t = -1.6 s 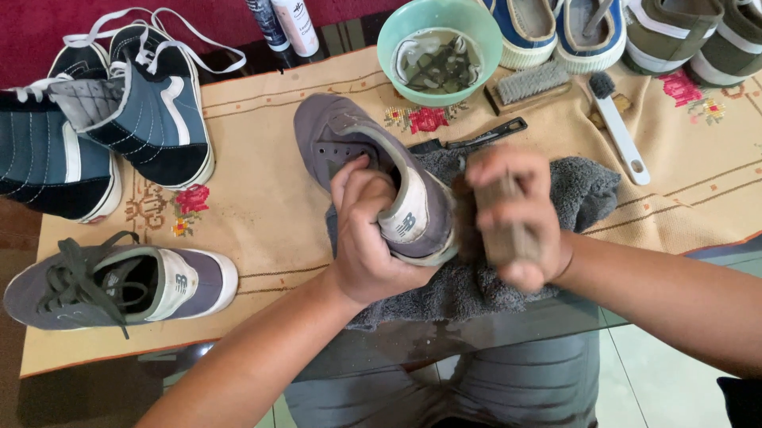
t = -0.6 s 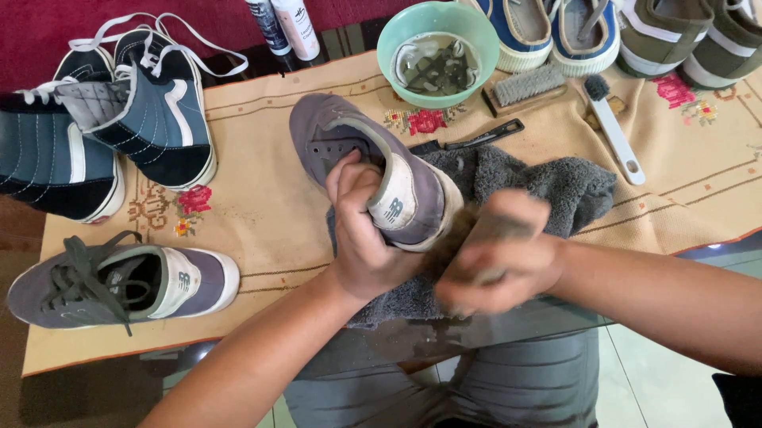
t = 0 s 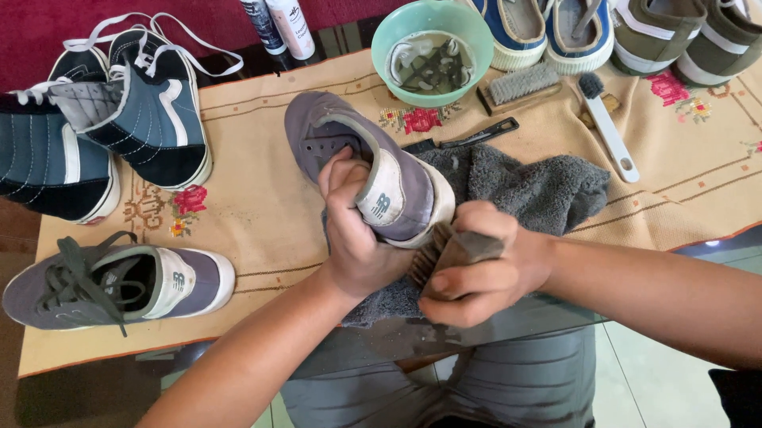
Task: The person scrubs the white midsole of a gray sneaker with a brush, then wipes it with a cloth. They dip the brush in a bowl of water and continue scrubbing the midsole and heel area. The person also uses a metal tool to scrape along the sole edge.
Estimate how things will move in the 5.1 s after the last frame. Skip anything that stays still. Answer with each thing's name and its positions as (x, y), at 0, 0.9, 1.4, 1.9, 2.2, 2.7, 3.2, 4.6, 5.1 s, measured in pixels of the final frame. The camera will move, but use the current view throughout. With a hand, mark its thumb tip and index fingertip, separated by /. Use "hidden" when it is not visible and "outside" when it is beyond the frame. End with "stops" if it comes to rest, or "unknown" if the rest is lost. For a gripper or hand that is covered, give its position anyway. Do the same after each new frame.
wooden brush with dark bristles: (454, 258) (468, 232) (467, 226) (470, 153) (517, 117) (547, 117) (549, 111) stops
slim black long-handled brush: (467, 138) (467, 138) (467, 138) (467, 138) (467, 138) (467, 138) (458, 144) (454, 235) (433, 258)
left hand: (434, 207)/(376, 194) (432, 197)/(377, 182) (446, 233)/(384, 179) (441, 199)/(380, 177) (438, 198)/(377, 178) (438, 210)/(384, 169) (429, 209)/(380, 160) (419, 235)/(406, 217) (424, 231)/(406, 217)
right hand: (423, 311)/(430, 321) (437, 284)/(435, 270) (438, 268)/(429, 245) (504, 143)/(502, 91) (518, 94)/(528, 97) (550, 68)/(564, 53) (491, 146)/(482, 135) (478, 178)/(509, 181) (456, 207)/(497, 214)

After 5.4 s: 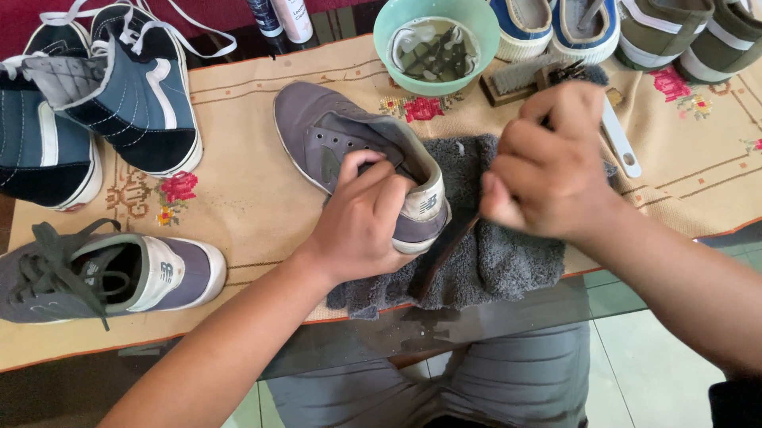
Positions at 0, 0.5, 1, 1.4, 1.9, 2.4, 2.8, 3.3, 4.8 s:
slim black long-handled brush: (458, 231) (444, 253) (466, 224) (466, 227) (470, 233) (438, 262) (443, 257) (452, 252) (475, 225)
right hand: (485, 170)/(521, 181) (452, 197)/(492, 205) (485, 157)/(509, 173) (478, 158)/(506, 171) (478, 158)/(505, 172) (439, 204)/(483, 209) (443, 194)/(482, 205) (448, 188)/(483, 197) (487, 154)/(513, 165)

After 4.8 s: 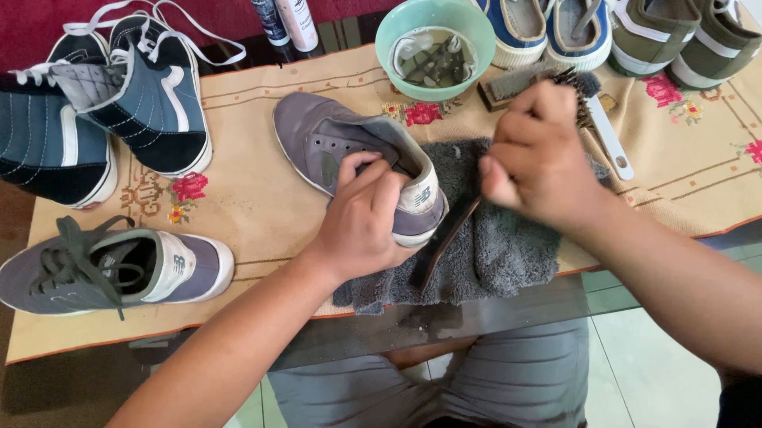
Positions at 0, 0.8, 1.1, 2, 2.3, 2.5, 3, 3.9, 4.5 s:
gray unlaced sneaker: (361, 159) (362, 160) (360, 159) (362, 160) (367, 162) (373, 171) (387, 180) (397, 187) (396, 184)
slim black long-handled brush: (461, 215) (466, 207) (441, 239) (446, 236) (450, 243) (470, 210) (460, 242) (472, 252) (475, 244)
left hand: (435, 222)/(406, 195) (417, 219)/(408, 189) (417, 218)/(408, 188) (427, 218)/(406, 191) (435, 227)/(399, 201) (433, 246)/(399, 207) (439, 264)/(409, 230) (442, 273)/(413, 241) (438, 277)/(411, 235)
right hand: (480, 156)/(506, 167) (480, 156)/(507, 167) (450, 188)/(477, 194) (455, 174)/(476, 186) (464, 171)/(484, 182) (488, 138)/(501, 155) (469, 168)/(484, 188) (467, 173)/(490, 192) (482, 167)/(505, 182)

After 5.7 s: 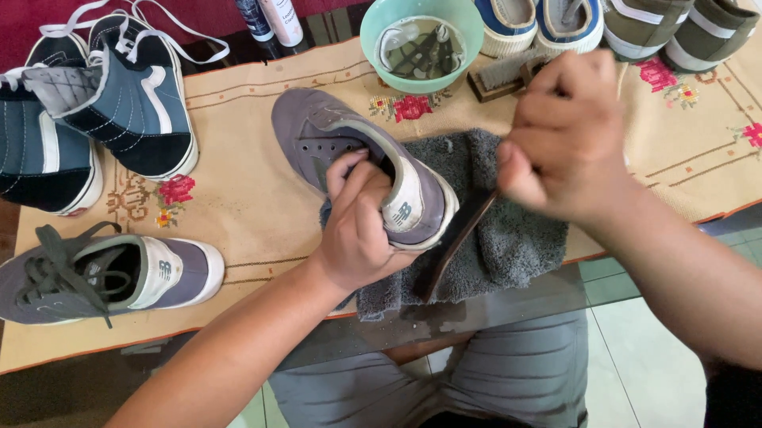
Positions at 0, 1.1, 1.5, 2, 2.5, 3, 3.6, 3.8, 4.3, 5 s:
gray unlaced sneaker: (366, 164) (360, 160) (358, 163) (357, 164) (358, 165) (359, 165) (357, 165) (358, 165) (362, 164) (344, 155)
slim black long-handled brush: (470, 220) (480, 192) (465, 213) (448, 238) (471, 210) (492, 150) (460, 226) (490, 172) (439, 242) (457, 135)
left hand: (436, 227)/(395, 201) (426, 212)/(397, 195) (437, 213)/(392, 195) (437, 215)/(390, 198) (435, 218)/(392, 196) (436, 216)/(391, 197) (435, 217)/(389, 194) (435, 217)/(383, 189) (434, 219)/(382, 186) (368, 238)/(299, 173)
right hand: (506, 136)/(530, 158) (511, 110)/(543, 138) (490, 137)/(516, 154) (472, 167)/(492, 180) (492, 138)/(516, 150) (513, 87)/(533, 103) (480, 157)/(495, 166) (518, 107)/(530, 123) (463, 166)/(491, 172) (466, 145)/(490, 125)

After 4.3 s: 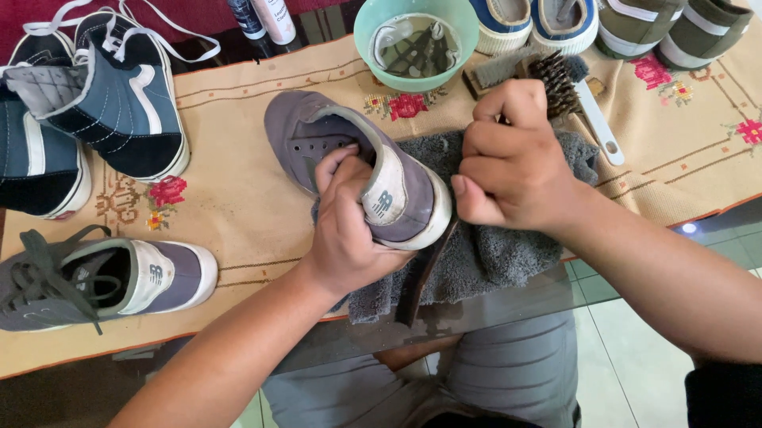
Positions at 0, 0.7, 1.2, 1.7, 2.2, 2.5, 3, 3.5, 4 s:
gray unlaced sneaker: (357, 165) (339, 157) (356, 163) (339, 150) (339, 146) (345, 134) (359, 129) stops
slim black long-handled brush: (436, 244) (453, 134) (472, 182) (437, 230) (407, 230) (434, 216) (430, 206) (415, 248) (427, 198)
left hand: (431, 220)/(378, 188) (364, 240)/(293, 175) (412, 278)/(346, 176) (348, 193)/(331, 200) (396, 212)/(354, 209) (355, 188)/(335, 195) (395, 197)/(343, 217) (392, 196)/(358, 220) (390, 195)/(359, 222)
right hand: (460, 167)/(488, 173) (462, 145)/(486, 124) (475, 159)/(510, 149) (436, 198)/(471, 183) (402, 184)/(440, 178) (428, 165)/(463, 165) (423, 150)/(467, 150) (412, 189)/(451, 188) (427, 146)/(473, 153)

